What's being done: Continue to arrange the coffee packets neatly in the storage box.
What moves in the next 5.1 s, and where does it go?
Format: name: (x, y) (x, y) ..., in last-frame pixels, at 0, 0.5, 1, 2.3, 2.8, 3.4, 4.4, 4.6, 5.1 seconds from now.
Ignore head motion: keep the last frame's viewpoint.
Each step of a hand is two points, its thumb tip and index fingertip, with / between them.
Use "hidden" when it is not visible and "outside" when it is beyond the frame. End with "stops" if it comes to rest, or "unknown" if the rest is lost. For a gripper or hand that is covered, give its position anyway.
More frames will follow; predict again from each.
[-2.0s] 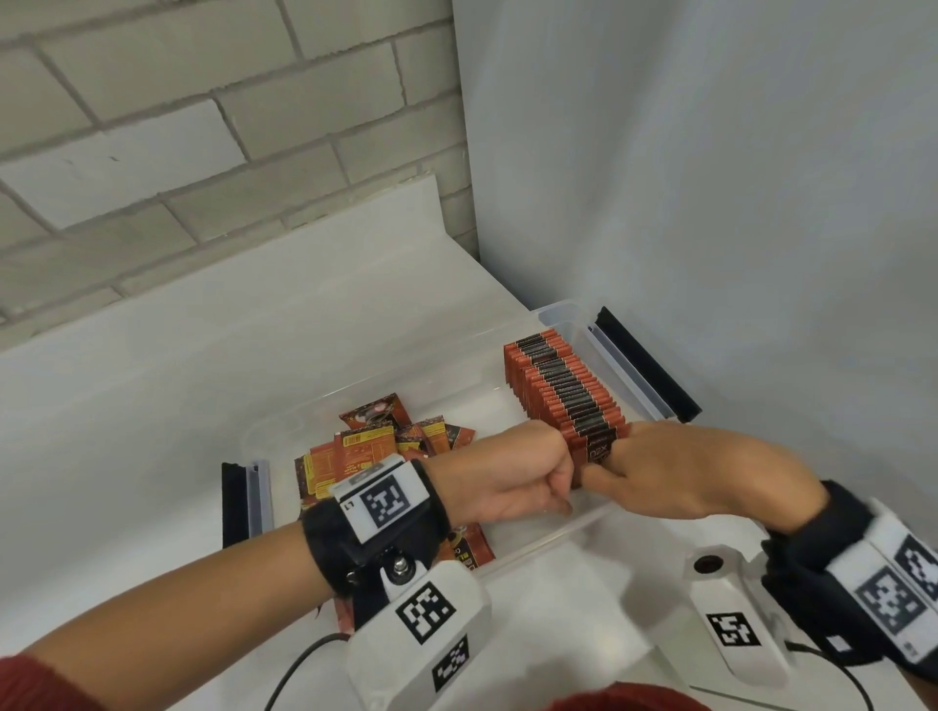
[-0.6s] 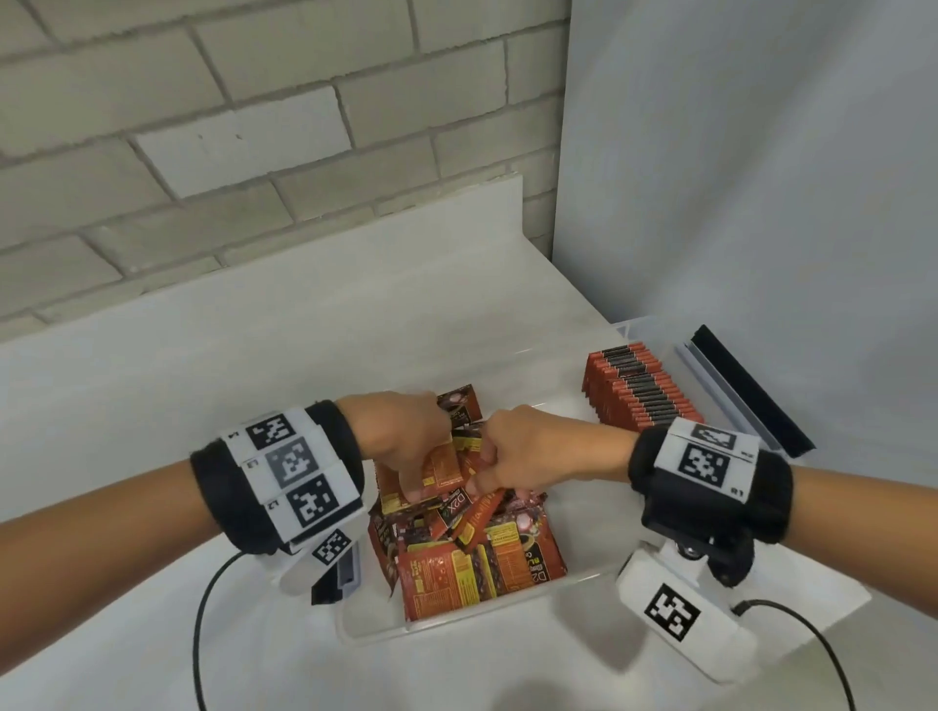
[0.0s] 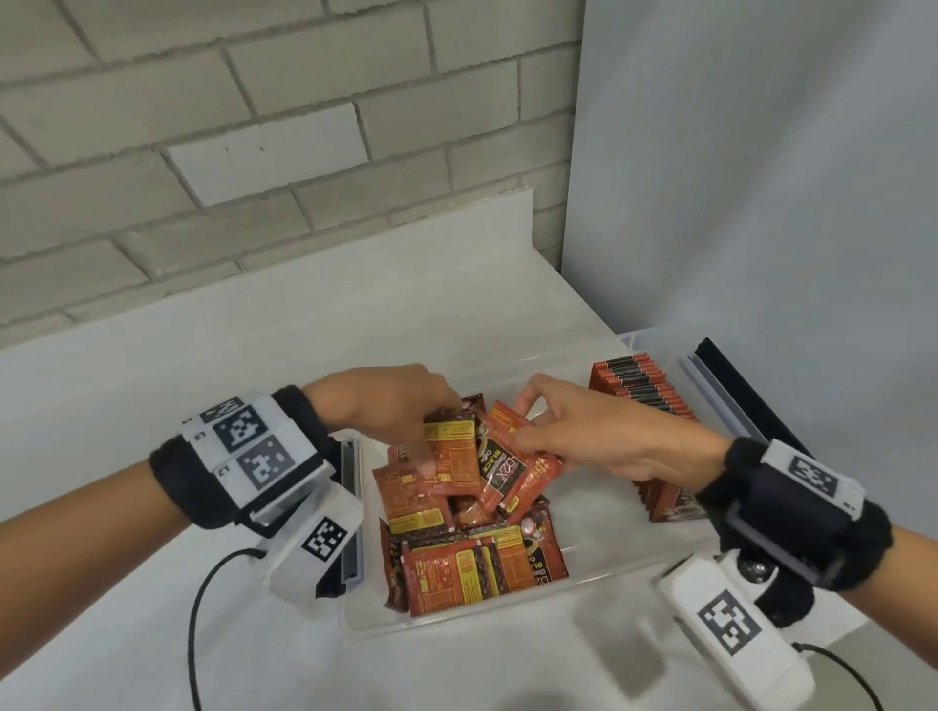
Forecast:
bunch of orange coffee packets: (487, 457) (496, 435) (597, 384) (619, 373) (637, 354) (652, 356) (628, 392) (628, 403) (645, 382)
left hand: (442, 473)/(455, 440) (462, 454)/(483, 436) (589, 399)/(571, 310) (589, 343)/(610, 335) (603, 310)/(626, 283) (626, 424)/(720, 319) (660, 433)/(674, 353) (664, 446)/(679, 353) (659, 460)/(686, 309)
right hand: (500, 444)/(502, 425) (531, 412)/(511, 407) (590, 377)/(568, 347) (637, 365)/(635, 337) (642, 355)/(622, 329) (602, 368)/(630, 308) (592, 395)/(576, 385) (604, 399)/(580, 389) (598, 401)/(581, 380)

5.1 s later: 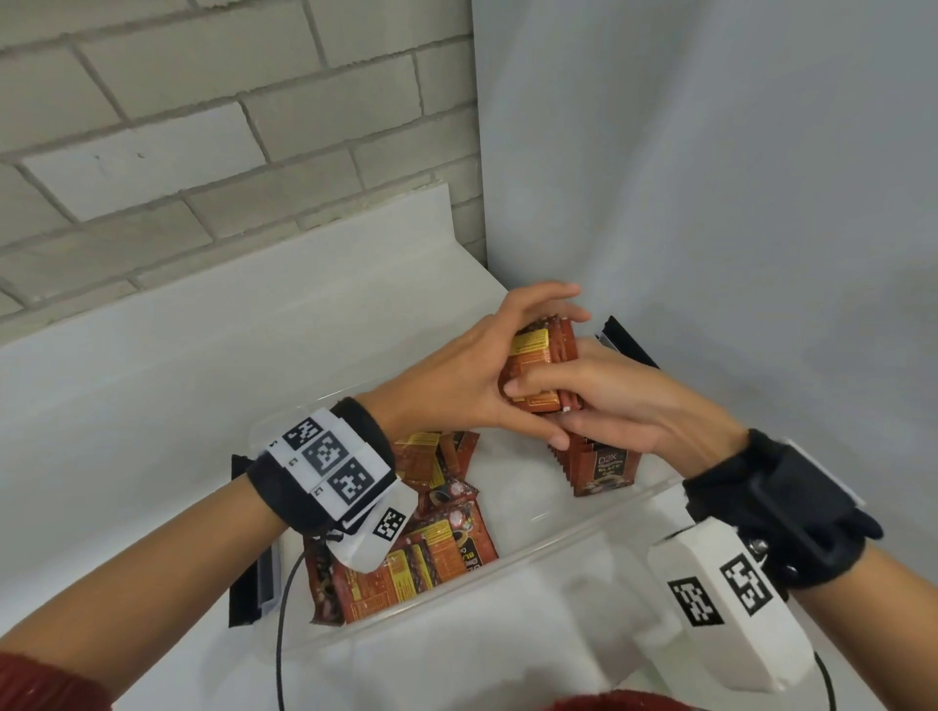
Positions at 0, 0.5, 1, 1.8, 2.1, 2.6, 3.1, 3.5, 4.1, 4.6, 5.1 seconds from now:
bunch of orange coffee packets: (541, 365) (563, 371) (600, 371) (677, 334) (666, 341) (665, 343) (658, 346) (656, 352) (637, 361) (649, 358) (672, 349)
orange coffee packet: hidden hidden (548, 350) (578, 416) (608, 463) (612, 470) (617, 472) hidden hidden hidden hidden
orange coffee packet: hidden hidden hidden hidden hidden hidden hidden (617, 326) (577, 328) (602, 371) (590, 385)
left hand: (563, 438)/(573, 291) (528, 343)/(543, 318) (522, 344)/(538, 316) (569, 420)/(592, 409) (589, 461)/(622, 452) (600, 489)/(636, 468) (623, 497)/(664, 471) (553, 341)/(562, 357) (567, 325)/(584, 310) (550, 314)/(583, 315) (568, 368)/(583, 357)
right hand: (503, 388)/(484, 369) (537, 380)/(510, 352) (585, 324)/(533, 344) (652, 313)/(618, 313) (648, 305)/(614, 313) (657, 302)/(613, 306) (637, 318)/(611, 309) (613, 327)/(589, 318) (684, 301)/(569, 332) (589, 368)/(574, 341) (642, 306)/(630, 312)

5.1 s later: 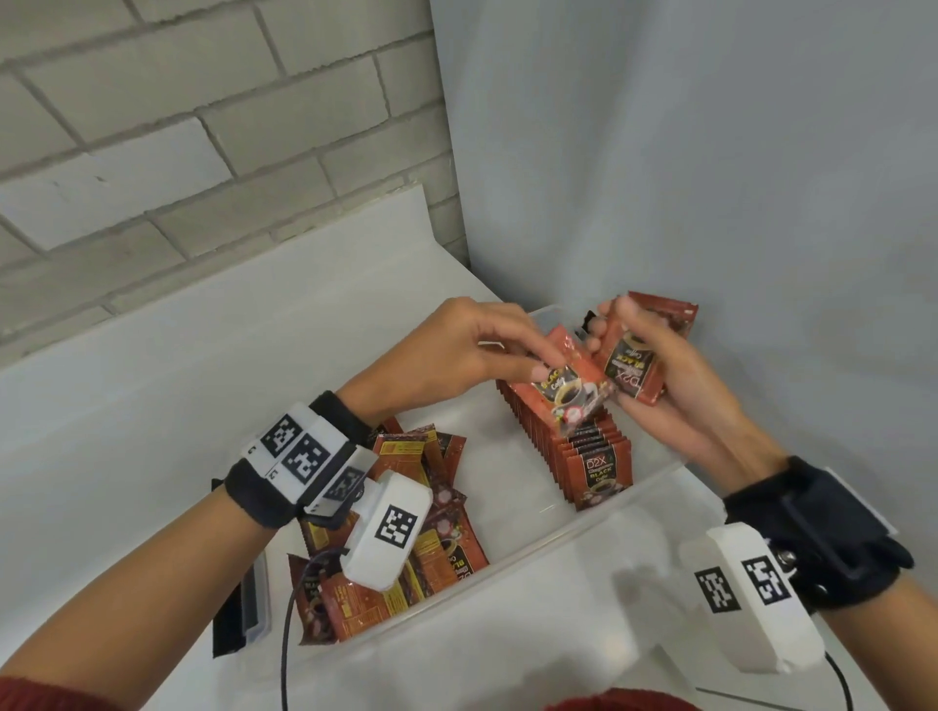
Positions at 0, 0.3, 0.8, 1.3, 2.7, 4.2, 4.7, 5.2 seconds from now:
bunch of orange coffee packets: (645, 344) (653, 342) (649, 343) (651, 335) (668, 333) (656, 333) (609, 370) (609, 366)
orange coffee packet: (566, 386) (592, 471) (598, 475) (604, 475) hidden hidden hidden hidden
orange coffee packet: hidden hidden hidden (627, 348) (574, 406) hidden hidden hidden
orange coffee packet: hidden hidden hidden hidden hidden (604, 346) (577, 349) (584, 355)
left hand: (543, 370)/(558, 357) (591, 459)/(614, 452) (599, 472)/(620, 476) (608, 438)/(607, 435) (554, 396)/(583, 374) (575, 356)/(569, 320) (546, 336)/(559, 326) (563, 334)/(553, 291)
right hand: (612, 303)/(601, 309) (660, 279)/(626, 299) (650, 293)/(617, 298) (625, 322)/(597, 311) (655, 288)/(634, 299) (604, 323)/(583, 313) (617, 308)/(548, 334) (574, 352)/(547, 340)

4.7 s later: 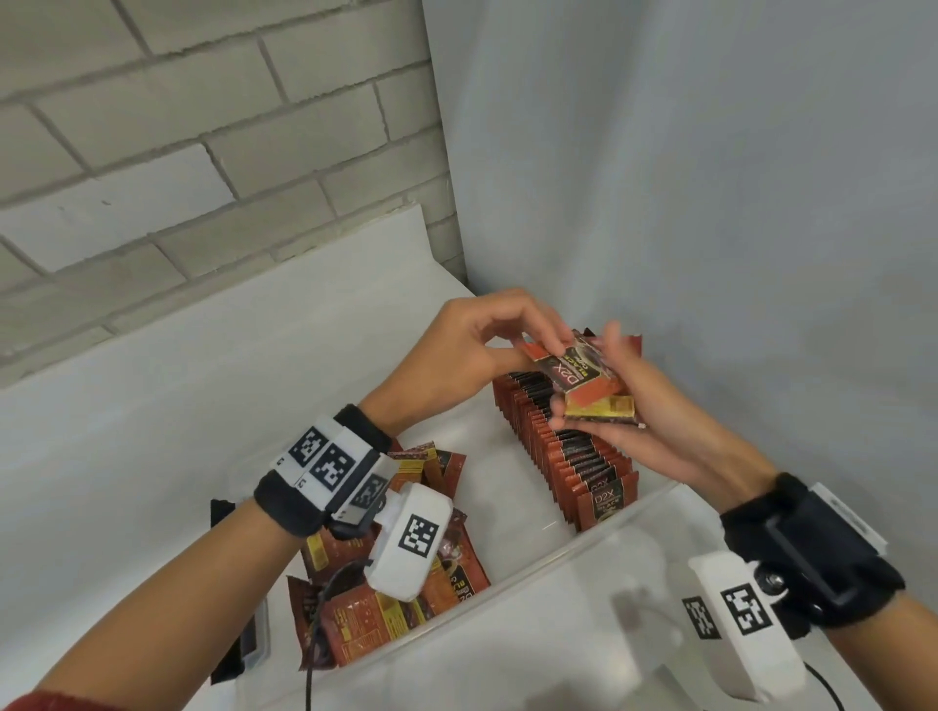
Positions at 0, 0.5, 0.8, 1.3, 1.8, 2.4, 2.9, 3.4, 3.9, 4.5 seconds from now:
bunch of orange coffee packets: (607, 388) (606, 384) (617, 362) (641, 350) (640, 351) (628, 345) (558, 383) (571, 408) (600, 493) hidden
orange coffee packet: (575, 368) (582, 374) (580, 378) (601, 484) (605, 498) (620, 504) (620, 504) (620, 504) hidden hidden
left hand: (544, 355)/(557, 345) (561, 354)/(550, 311) (548, 369)/(570, 357) (590, 476)/(627, 472) (600, 504)/(616, 510) (599, 439)/(616, 435) (542, 374)/(562, 359) (565, 389)/(566, 367) (619, 487)/(629, 477) (525, 498)/(548, 482)
right hand: (613, 328)/(545, 353) (572, 370)/(545, 358) (574, 368)/(563, 359) (657, 305)/(617, 317) (655, 307)/(616, 317) (618, 327)/(599, 321) (571, 406)/(539, 338) (596, 387)/(583, 375) (665, 443)/(627, 462) (564, 488)/(630, 524)

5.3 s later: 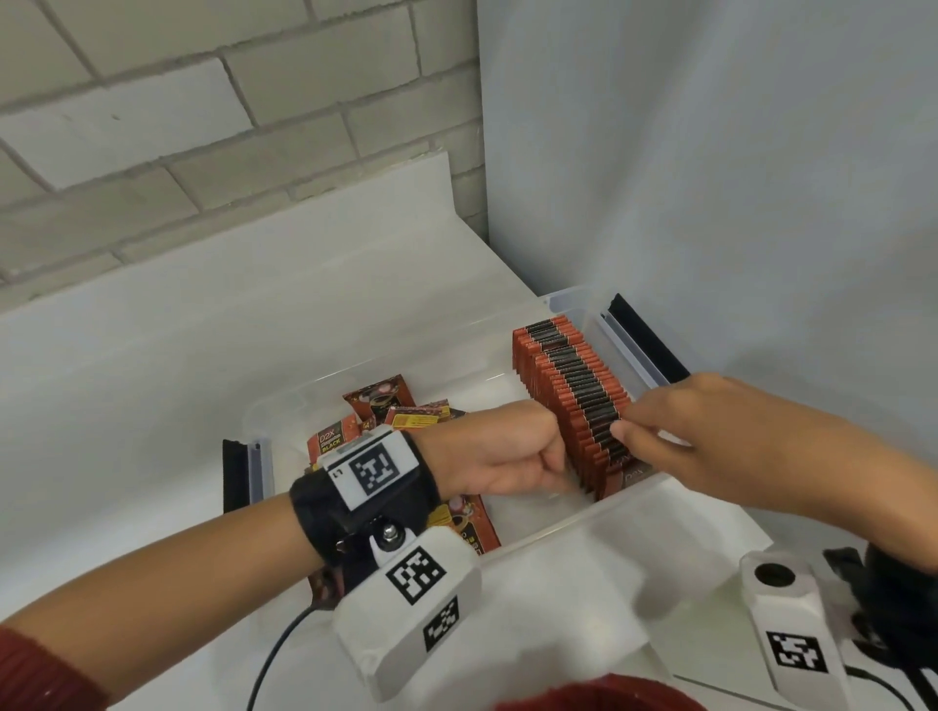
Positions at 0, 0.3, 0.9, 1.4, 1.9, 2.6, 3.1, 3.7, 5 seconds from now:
bunch of orange coffee packets: hidden hidden (407, 419) (373, 431) (387, 415) (389, 369) (492, 329) (583, 338) (506, 327)
orange coffee packet: hidden hidden hidden hidden hidden hidden (440, 412) (467, 436) hidden
left hand: (553, 470)/(606, 427) (531, 455)/(552, 433) (385, 394)/(398, 390) (336, 446)/(378, 418) (340, 447)/(359, 417) (380, 345)/(399, 291) (447, 271)/(450, 259) (441, 439)/(512, 466) (498, 325)/(506, 302)
right hand: (607, 421)/(660, 461) (600, 435)/(643, 467) (413, 433)/(427, 410) (369, 426)/(393, 451) (413, 436)/(398, 414) (406, 372)/(394, 350) (482, 334)/(474, 303) (610, 361)/(567, 315) (541, 311)/(536, 291)

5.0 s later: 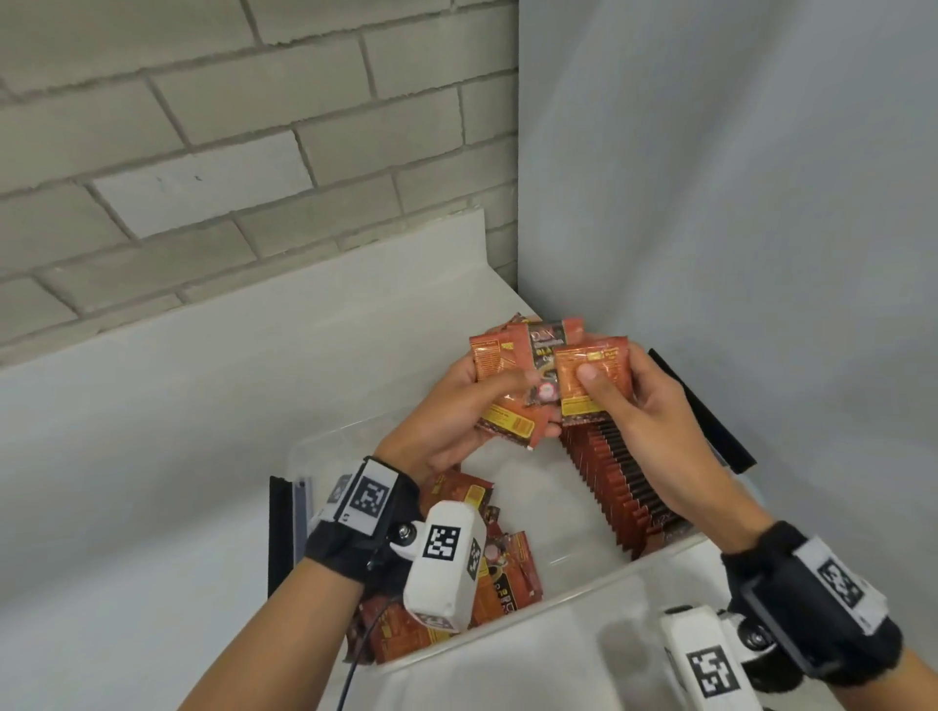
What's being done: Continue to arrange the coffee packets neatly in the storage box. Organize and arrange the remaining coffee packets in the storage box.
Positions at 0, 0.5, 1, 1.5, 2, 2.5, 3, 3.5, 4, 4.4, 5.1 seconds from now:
bunch of orange coffee packets: (547, 378) (541, 371) (556, 362) (544, 368) (553, 372) (560, 365) (563, 370) (588, 362) (603, 361) (597, 371) (594, 385)
left hand: (540, 376)/(546, 353) (534, 377)/(534, 341) (518, 349)/(519, 326) (532, 364)/(531, 337) (506, 339)/(524, 323) (528, 379)/(518, 316) (519, 336)/(540, 318) (564, 343)/(562, 331) (601, 423)/(632, 280) (648, 438)/(623, 271) (630, 451)/(645, 366)
right hand: (583, 365)/(576, 345) (581, 376)/(571, 364) (598, 361)/(595, 343) (569, 381)/(564, 357) (573, 378)/(570, 356) (589, 368)/(570, 348) (587, 370)/(565, 354) (595, 361)/(572, 340) (562, 354)/(573, 341) (570, 382)/(547, 348) (549, 387)/(533, 370)

